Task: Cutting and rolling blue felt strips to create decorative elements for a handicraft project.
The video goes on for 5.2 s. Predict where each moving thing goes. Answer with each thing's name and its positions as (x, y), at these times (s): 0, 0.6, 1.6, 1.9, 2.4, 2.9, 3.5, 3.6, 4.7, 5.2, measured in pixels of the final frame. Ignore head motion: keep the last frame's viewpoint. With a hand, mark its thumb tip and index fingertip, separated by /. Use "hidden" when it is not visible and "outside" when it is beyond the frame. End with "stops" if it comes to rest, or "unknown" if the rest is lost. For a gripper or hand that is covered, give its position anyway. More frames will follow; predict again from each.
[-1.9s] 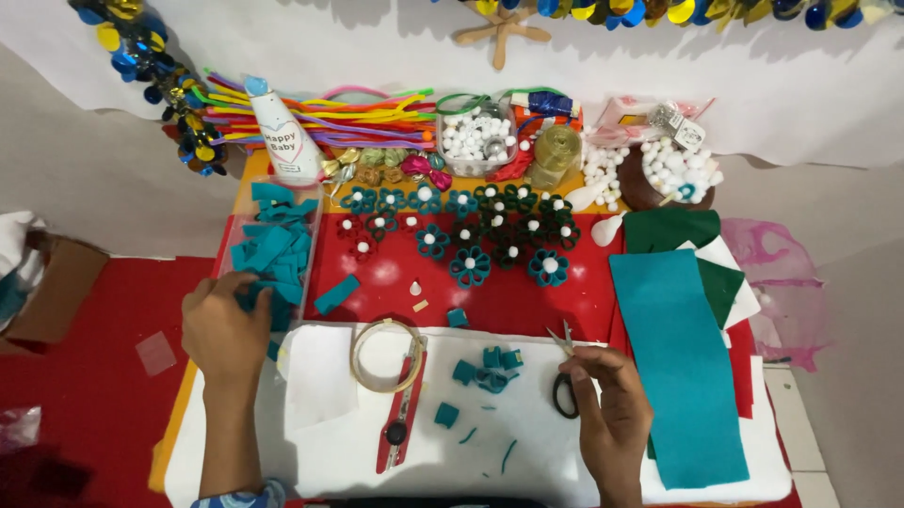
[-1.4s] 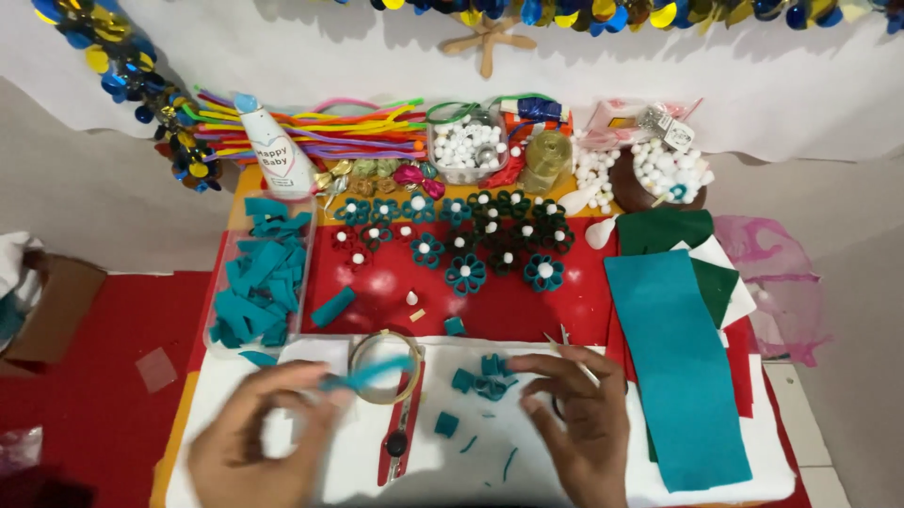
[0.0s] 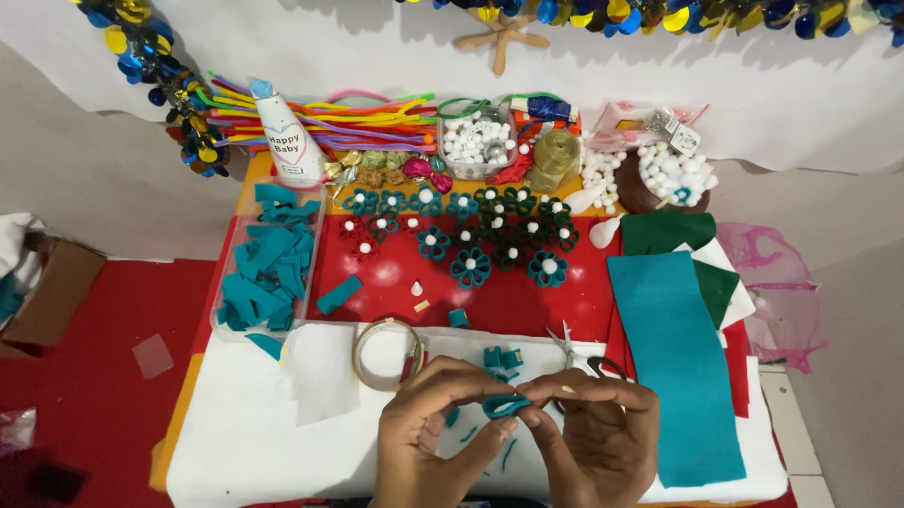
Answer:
black-handled scissors: (573, 358) (573, 358) (573, 358) (573, 358) (573, 358) (573, 358) (582, 369) (585, 369) (594, 387) (595, 390)
teal felt strip: (504, 405) (494, 404) (501, 410) (508, 415) (530, 386) (497, 365) (492, 360) stops
teal felt strip: hidden hidden hidden hidden hidden hidden hidden hidden (259, 310) (449, 367)
left hand: (515, 414)/(515, 389) (506, 402)/(501, 394) (509, 412)/(516, 405) (515, 414)/(521, 406) (513, 419)/(533, 364) (367, 376)/(366, 337) (402, 394)/(411, 368) (405, 394)/(403, 375) (287, 295)/(289, 283) (418, 388)/(374, 322)
right hand: (523, 410)/(581, 388) (527, 402)/(530, 399) (529, 402)/(537, 395) (532, 411)/(533, 395) (545, 389)/(550, 383) (493, 360)/(497, 355) (564, 391)/(592, 364) (568, 394)/(593, 366) (573, 423)/(608, 389) (581, 421)/(608, 404)

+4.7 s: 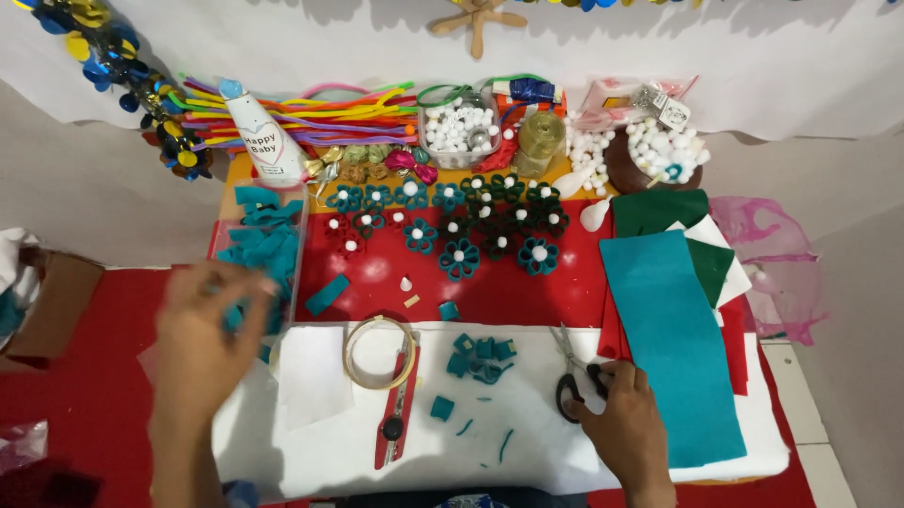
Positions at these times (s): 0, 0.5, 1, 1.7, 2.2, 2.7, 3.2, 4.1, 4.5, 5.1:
black-handled scissors: (576, 370) (580, 372) (560, 403) (528, 382) (539, 376) (526, 403) (529, 400) (533, 413) (528, 425) (510, 412)
roll of yellowish tape: (380, 353) (385, 350) (461, 369) (466, 373) (464, 384) (454, 385) (458, 393) (380, 371) stops
teal felt strip: (240, 310) (440, 359) stops
small piece of yellowish tape: hidden hidden hidden hidden hidden hidden hidden (481, 388) (487, 366) (487, 359)
left hand: (268, 293)/(270, 281) (413, 379)/(364, 315) (483, 410)/(455, 317) (487, 403)/(462, 333) (485, 406)/(468, 346) (469, 401)/(448, 345) (476, 407)/(460, 350) (484, 391)/(489, 388) (479, 363)/(486, 366) (480, 361)/(485, 362)
right hand: (569, 405)/(603, 370) (578, 402)/(604, 384) (516, 401)/(518, 373) (511, 379)/(510, 367) (508, 379)/(512, 367) (498, 454)/(550, 411) (514, 433)/(556, 404) (519, 443)/(566, 430) (521, 474)/(552, 418) (471, 438)/(510, 423)

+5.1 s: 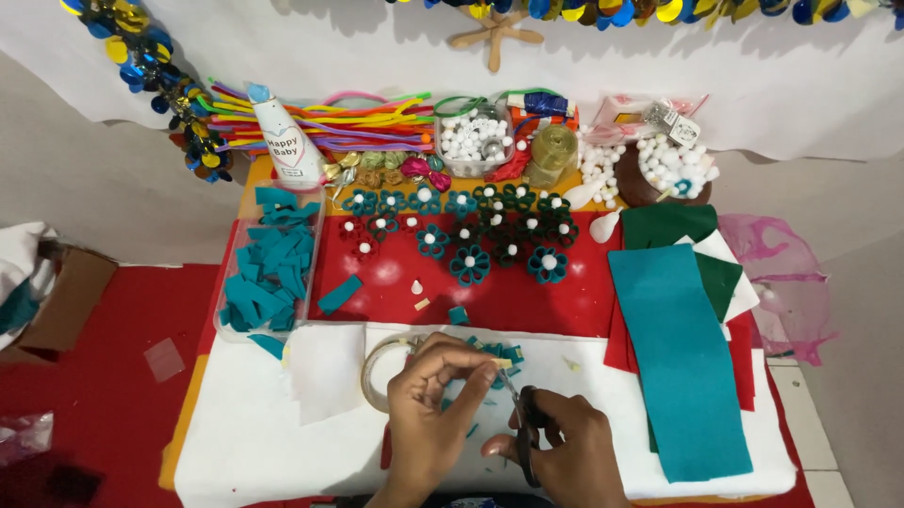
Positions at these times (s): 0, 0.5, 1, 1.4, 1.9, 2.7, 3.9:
black-handled scissors: (523, 412) (529, 409) (531, 422) (572, 342) (566, 330) stops
teal felt strip: hidden hidden hidden (447, 363) (449, 349) (480, 358) (482, 389)
small piece of yellowish tape: (499, 363) (459, 351) (450, 345) (414, 307) (399, 309) (419, 346) (459, 371)
small piece of yellowish tape: hidden hidden hidden (455, 320) (434, 321) (461, 344) (495, 377)
left hand: (491, 364)/(496, 365) (471, 362)/(470, 354) (491, 371)/(457, 351) (438, 350)/(419, 309) (421, 355)/(404, 311) (489, 408)/(421, 342) (502, 420)/(464, 372)
right hand: (479, 442)/(517, 429) (494, 430)/(536, 422) (512, 454)/(542, 430) (567, 390)/(605, 347) (456, 386)/(445, 377) (498, 398)/(492, 382) (497, 377)/(501, 373)

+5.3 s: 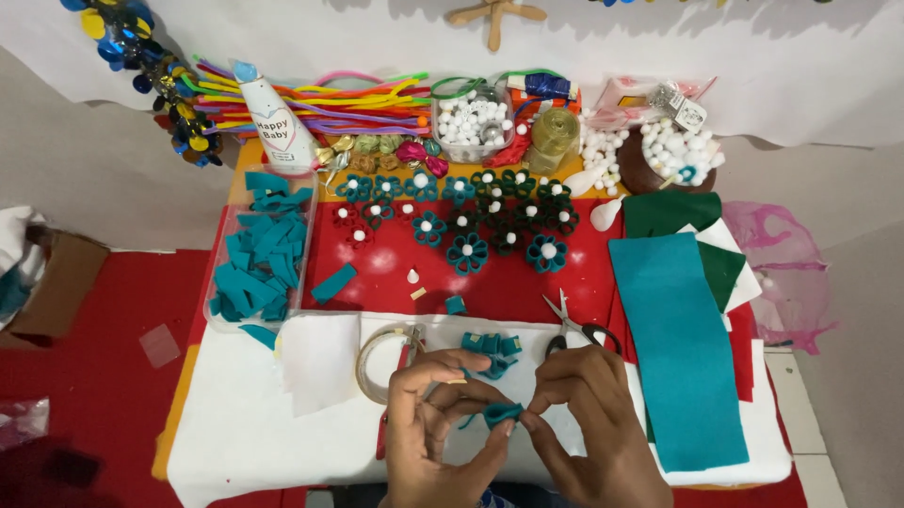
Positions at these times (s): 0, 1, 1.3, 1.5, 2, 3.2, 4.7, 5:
teal felt strip: (501, 413) (501, 415) (505, 411) (519, 399) (499, 337) (475, 313) stops
small piece of yellowish tape: (456, 380) hidden hidden hidden (447, 361) hidden hidden hidden
left hand: (514, 425)/(461, 378) (507, 421)/(464, 396) (505, 418)/(479, 398) (509, 419)/(469, 392) (451, 389)/(455, 361) (462, 373)/(466, 328) (462, 346)/(464, 350) (513, 390)/(504, 348)
right hand: (517, 416)/(530, 404) (522, 409)/(526, 394) (523, 411)/(530, 401) (536, 400)/(544, 398) (511, 345)/(517, 343) (517, 379)/(517, 382) (522, 370)/(556, 346) (522, 381)/(571, 357)

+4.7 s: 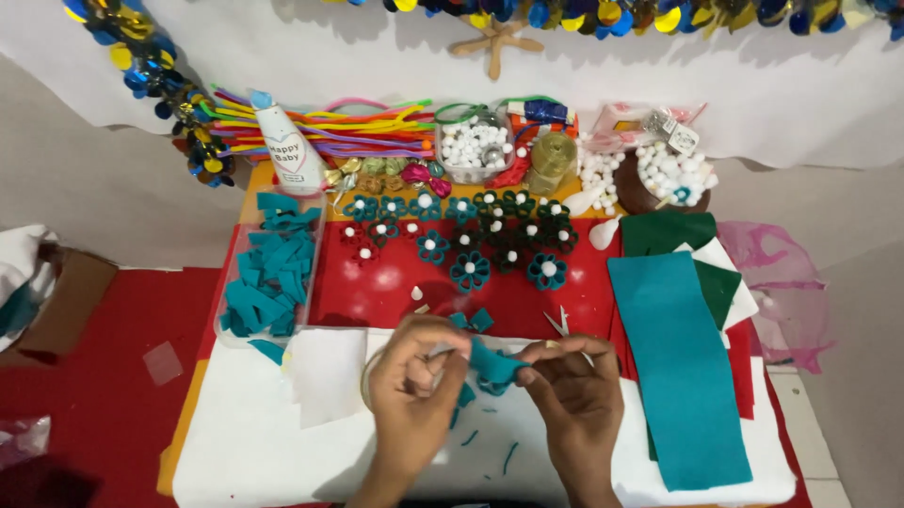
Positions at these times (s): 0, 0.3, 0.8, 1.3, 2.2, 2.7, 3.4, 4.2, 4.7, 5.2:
teal felt strip: (494, 363) (497, 370) (513, 375) (514, 375) (498, 371) (496, 376) (510, 394) (536, 380) (523, 354) (502, 338)
small piece of yellowish tape: hidden hidden hidden (576, 370) (534, 381) hidden hidden hidden hidden hidden
left hand: (466, 346)/(468, 350) (514, 388)/(506, 348) (525, 389)/(515, 360) (523, 390)/(521, 364) (507, 376)/(508, 361) (503, 379)/(503, 371) (522, 396)/(522, 393) (520, 401)/(521, 342) (457, 391)/(463, 334) (427, 405)/(404, 334)
right hand: (523, 372)/(555, 348) (523, 381)/(570, 357) (529, 385)/(583, 365) (526, 387)/(588, 374) (531, 385)/(541, 380) (524, 379)/(528, 379) (532, 393)/(553, 400) (561, 386)/(562, 383) (539, 352)/(538, 354) (506, 347)/(514, 345)

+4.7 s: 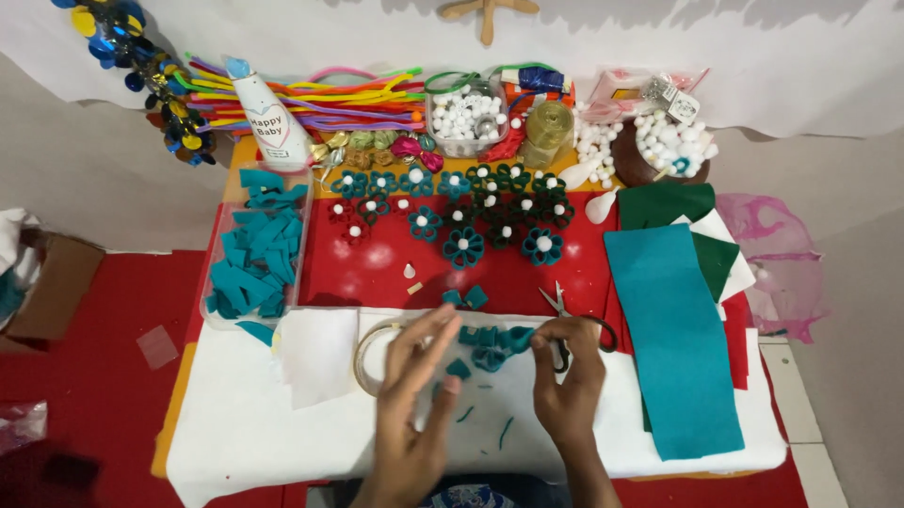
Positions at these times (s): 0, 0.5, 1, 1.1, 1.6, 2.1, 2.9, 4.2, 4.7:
teal felt strip: (521, 337) (499, 321) (510, 303) stops
small white glue bottle: (600, 207) (600, 207) (600, 207) (600, 207) (600, 207) (601, 218) (508, 354) (555, 340) (535, 337)
small teal felt loop: (468, 336) (468, 336) (468, 336) (468, 336) (468, 336) (464, 343) (481, 344) stops
left hand: (453, 378)/(458, 319) (425, 390)/(399, 319) (420, 375)/(391, 318) (415, 359)/(391, 320) (458, 331)/(452, 297) (464, 351)/(466, 317) (477, 341)/(478, 333) (485, 361)/(481, 349) (484, 361)/(482, 349)
right hand: (538, 334)/(537, 337) (503, 330)/(512, 328) (574, 345)/(591, 331) (573, 343)/(590, 326) (593, 269)/(616, 245) (596, 223)/(609, 231) (500, 367)/(497, 346) (556, 358)/(559, 332) (576, 347)/(564, 325)

